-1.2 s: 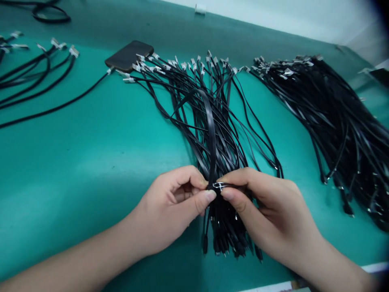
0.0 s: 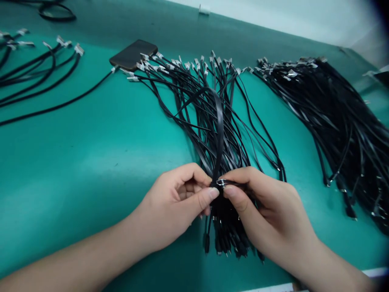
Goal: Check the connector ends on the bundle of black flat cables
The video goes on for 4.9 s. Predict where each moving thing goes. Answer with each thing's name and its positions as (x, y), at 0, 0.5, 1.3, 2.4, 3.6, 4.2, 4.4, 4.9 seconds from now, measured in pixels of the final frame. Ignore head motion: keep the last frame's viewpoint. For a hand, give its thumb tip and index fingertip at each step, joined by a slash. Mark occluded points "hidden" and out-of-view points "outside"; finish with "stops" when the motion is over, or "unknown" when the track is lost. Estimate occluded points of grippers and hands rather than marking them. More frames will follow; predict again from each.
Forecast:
metal tweezers: (236, 185) (239, 182) (227, 187) hidden hidden outside outside hidden
single black flat cable: (220, 128) (231, 129) (231, 127) hidden hidden hidden hidden hidden
left hand: (222, 193)/(210, 193) (225, 199)/(209, 195) (228, 199)/(198, 195) (222, 219)/(204, 228) unknown
right hand: (226, 184)/(220, 192) (229, 184)/(224, 190) (224, 189)/(218, 193) (287, 128)/(268, 129) outside (317, 231)/(309, 225) (334, 232)/(324, 222) (320, 171)/(324, 156)

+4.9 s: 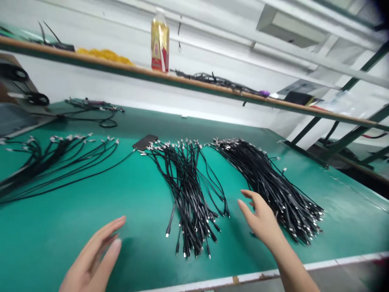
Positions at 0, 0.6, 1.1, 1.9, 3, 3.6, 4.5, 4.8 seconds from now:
large bundle of black flat cables: (190, 193) (187, 186) (187, 182) (189, 191) (174, 198) (174, 207) (156, 220) (156, 217)
left hand: (120, 236)/(121, 223) (166, 177)/(169, 178) (189, 169)/(191, 172) (186, 156)/(188, 157) (170, 164)/(174, 165) (174, 170)/(176, 175) (150, 173)/(150, 174) (149, 173)/(150, 174)
right hand: (237, 198)/(239, 190) (199, 175)/(201, 173) (182, 173)/(183, 172) (179, 179)/(177, 179) (197, 221)/(193, 225) (161, 219)/(163, 206) (185, 260)/(179, 242) (177, 255)/(167, 238)

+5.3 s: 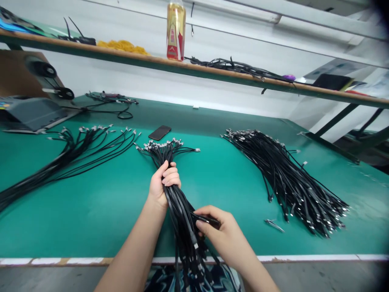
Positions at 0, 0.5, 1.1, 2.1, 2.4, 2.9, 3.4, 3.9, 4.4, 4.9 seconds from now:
large bundle of black flat cables: (175, 200) (174, 198) (176, 196) (180, 198) stops
right hand: (197, 221)/(191, 218) (196, 218)/(193, 213) (200, 219)/(194, 219) (226, 229)/(216, 215) (195, 230)/(195, 216) (206, 230)/(201, 216) unknown

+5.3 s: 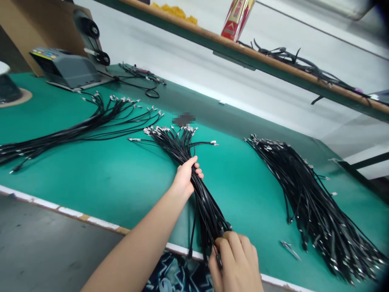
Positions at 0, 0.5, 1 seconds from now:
large bundle of black flat cables: (199, 188) (198, 189) (200, 162)
left hand: (195, 154)/(198, 154) (195, 153)/(198, 154) (193, 130)/(196, 133)
right hand: (216, 246)/(213, 245) (223, 225)/(234, 195) (200, 188)/(203, 192)

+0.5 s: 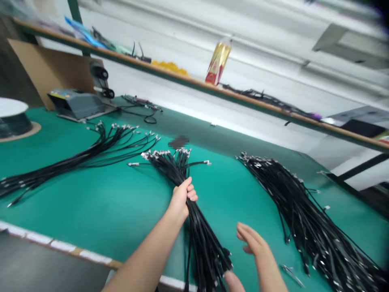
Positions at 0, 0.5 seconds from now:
large bundle of black flat cables: (193, 211) (193, 184)
left hand: (189, 174)/(192, 175) (186, 155)/(189, 157)
right hand: (218, 247)/(225, 215) (194, 209)/(197, 213)

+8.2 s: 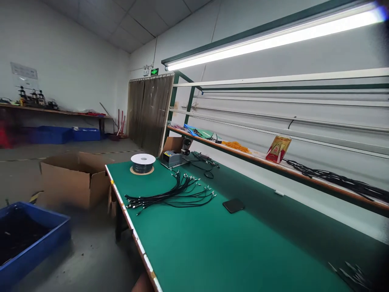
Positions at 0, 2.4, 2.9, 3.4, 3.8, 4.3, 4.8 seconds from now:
small bundle of black cables: (167, 195) hidden hidden (180, 235) (194, 264) (206, 267) (213, 270)

